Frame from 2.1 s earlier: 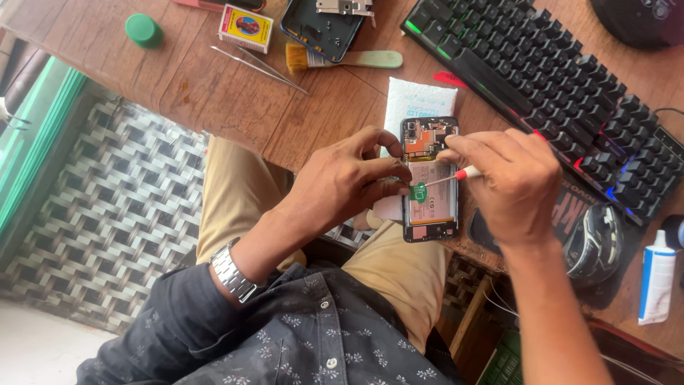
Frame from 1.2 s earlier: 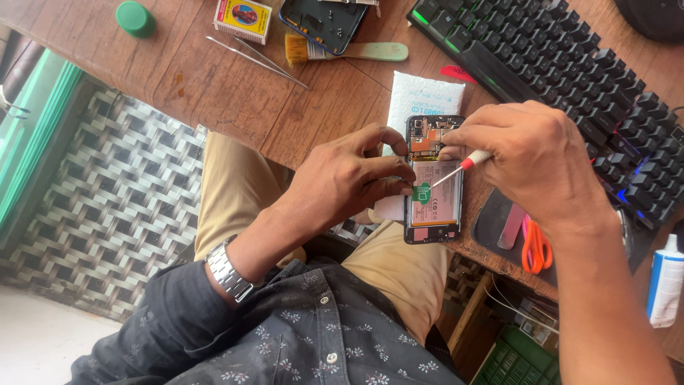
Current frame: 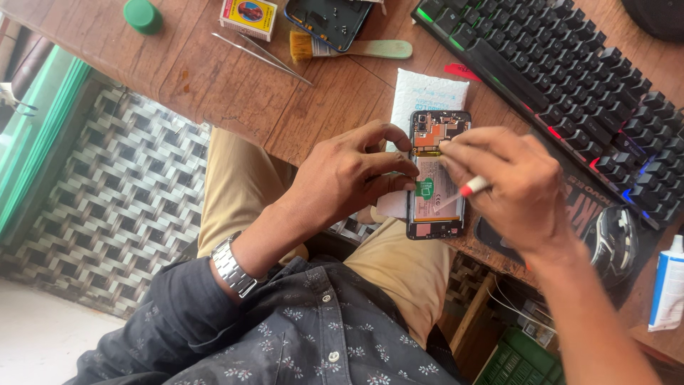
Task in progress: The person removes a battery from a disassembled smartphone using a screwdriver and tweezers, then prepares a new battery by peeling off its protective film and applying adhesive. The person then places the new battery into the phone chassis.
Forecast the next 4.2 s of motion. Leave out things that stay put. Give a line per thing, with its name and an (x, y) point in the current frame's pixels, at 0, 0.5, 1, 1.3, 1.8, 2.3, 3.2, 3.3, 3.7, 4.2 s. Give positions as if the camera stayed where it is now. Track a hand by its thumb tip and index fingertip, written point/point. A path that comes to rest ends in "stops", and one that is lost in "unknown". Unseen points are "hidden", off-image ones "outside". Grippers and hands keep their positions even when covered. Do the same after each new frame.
phone battery with green pull tab: (437, 189) hidden hidden hidden hidden (437, 189) (449, 187) stops
red and white screwdriver: (470, 188) (445, 182) (441, 181) (440, 180) (421, 183) (482, 196) (456, 229) (453, 232) (444, 236) (439, 238)
left hand: (409, 184)/(412, 172) (409, 192)/(412, 176) (404, 190)/(404, 177) (400, 191)/(403, 176) (399, 193)/(401, 179) (406, 192)/(406, 178) (421, 168)/(443, 140) (428, 171)/(445, 150) (421, 175)/(433, 152) (434, 173)/(423, 161)
right hand: (440, 164)/(445, 148) (422, 154)/(433, 148) (417, 154)/(427, 148) (417, 155)/(425, 147) (414, 156)/(420, 141) (462, 159)/(472, 148) (437, 208)/(439, 183) (437, 209)/(435, 186) (426, 211)/(427, 192) (424, 211)/(429, 192)

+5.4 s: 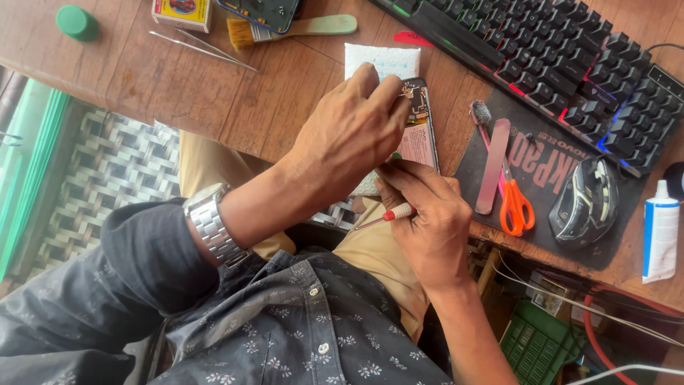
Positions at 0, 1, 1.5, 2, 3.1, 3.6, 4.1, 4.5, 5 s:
opened smartphone chassis: (413, 141) (417, 143) (416, 143) (415, 144) (397, 134) (372, 154) (363, 169) (336, 164) (321, 169)
phone battery with green pull tab: (417, 150) (421, 151) (419, 151) (417, 155) (402, 147) (377, 173) (367, 186) (343, 181) (328, 188)
red and white screwdriver: (394, 214) (394, 215) (393, 214) (399, 211) (400, 205) (373, 239) (369, 244) (481, 166) (457, 121)
left hand: (365, 137)/(377, 110) (383, 135)/(383, 129) (387, 120)/(382, 121) (389, 123)/(396, 119) (379, 124)/(351, 61) (296, 127)/(412, 99) (282, 131)/(405, 124) (237, 105)/(374, 90) (219, 111)/(357, 101)
right hand: (382, 183)/(383, 164) (380, 184)/(384, 170) (380, 184)/(382, 166) (384, 185)/(398, 159) (389, 170)/(401, 170) (363, 213)/(368, 200) (351, 218)/(359, 215) (445, 179)/(475, 149) (444, 140)/(460, 121)

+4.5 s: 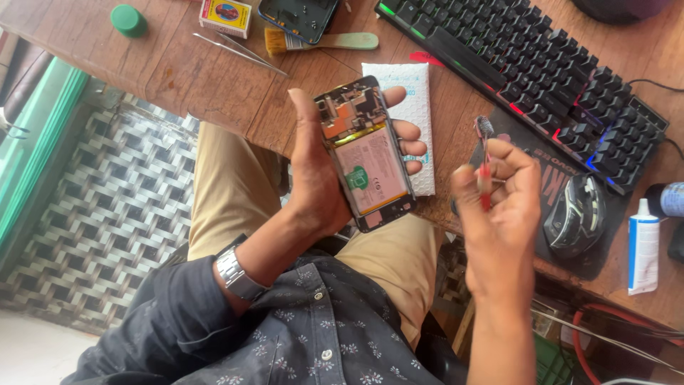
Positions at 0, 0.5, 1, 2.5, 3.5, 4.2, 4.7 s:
opened smartphone chassis: (364, 154) (353, 159) (369, 157) (352, 208) (419, 102) (387, 89) (391, 108)
phone battery with green pull tab: (370, 170) (356, 175) (374, 175) (356, 216) (429, 82) (436, 89) (438, 138)
red and white screwdriver: (484, 174) (462, 134) stops
left hand: (286, 95)/(401, 92) (269, 99)/(386, 101) (291, 125)/(394, 112) (311, 166)/(380, 166) outside/(471, 61) outside/(444, 16) (400, 1)/outside
right hand: (460, 173)/(487, 149) (457, 142)/(473, 124) (365, 203)/(377, 181) (335, 253)/(350, 238) (408, 98)/(411, 107) (463, 105)/(457, 123) (465, 151)/(461, 164)

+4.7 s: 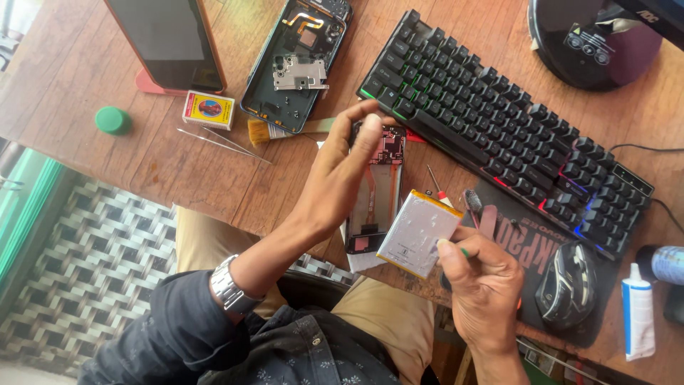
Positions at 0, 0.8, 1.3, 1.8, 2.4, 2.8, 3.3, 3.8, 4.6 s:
phone battery with green pull tab: (420, 234) (443, 241) (456, 267) (452, 298) (446, 298) (446, 300) (438, 306) (425, 309) (441, 307)
left hand: (375, 120)/(381, 100) (409, 229)/(417, 202) (420, 289)/(427, 230) (409, 300)/(418, 255) (399, 285)/(394, 276) (396, 281)/(394, 275) (390, 279)/(394, 258) (389, 280)/(387, 261) (372, 271)/(367, 257)
right hand: (447, 251)/(444, 263) (453, 262)/(469, 253) (429, 287)/(434, 287) (446, 298)/(478, 263) (438, 299)/(477, 282) (440, 300)/(477, 283) (428, 304)/(467, 285) (411, 304)/(440, 294) (431, 305)/(471, 286)

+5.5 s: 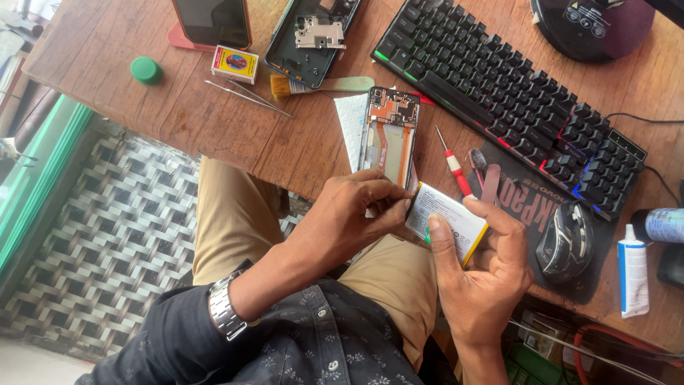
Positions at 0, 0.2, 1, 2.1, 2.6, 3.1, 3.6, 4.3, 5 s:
phone battery with green pull tab: (447, 222) (450, 222) (480, 221) (476, 198) (465, 199) (453, 203) (451, 205) (455, 202) (438, 200)
left hand: (405, 208)/(402, 199) (407, 207)/(403, 198) (366, 148)/(355, 144) (307, 130)/(310, 106) (306, 133)/(309, 107) (352, 161)/(349, 140) (420, 176)/(418, 165) (400, 178)/(404, 169) (413, 180)/(407, 167)
right hand: (435, 223)/(472, 202) (440, 221)/(478, 201) (479, 218)/(508, 204) (481, 207)/(496, 193) (465, 206)/(488, 196) (453, 210)/(477, 197) (445, 212)/(476, 203) (448, 208)/(485, 206) (435, 209)/(468, 199)

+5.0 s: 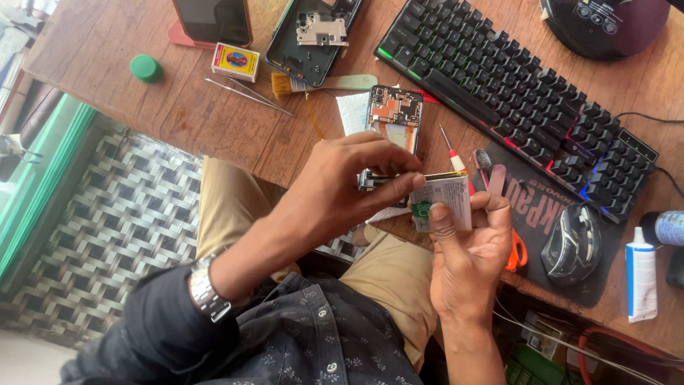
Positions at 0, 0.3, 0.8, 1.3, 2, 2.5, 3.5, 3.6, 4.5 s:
phone battery with green pull tab: (440, 203) (437, 203) (432, 200) (427, 202) (428, 205) (419, 204) (413, 210) (414, 211) (452, 224)
left hand: (415, 183)/(409, 170) (412, 184)/(408, 172) (411, 168)/(411, 183) (404, 170)/(408, 185) (394, 171)/(408, 169) (388, 168)/(398, 149) (409, 178)/(412, 156) (411, 177)/(414, 153) (414, 193)/(416, 183)
right hand: (438, 212)/(471, 202) (431, 211)/(464, 200) (433, 207)/(460, 194) (431, 209)/(453, 198) (429, 211)/(450, 202) (421, 212)/(441, 203) (414, 217)/(437, 210) (414, 218)/(437, 211) (441, 217)/(461, 221)

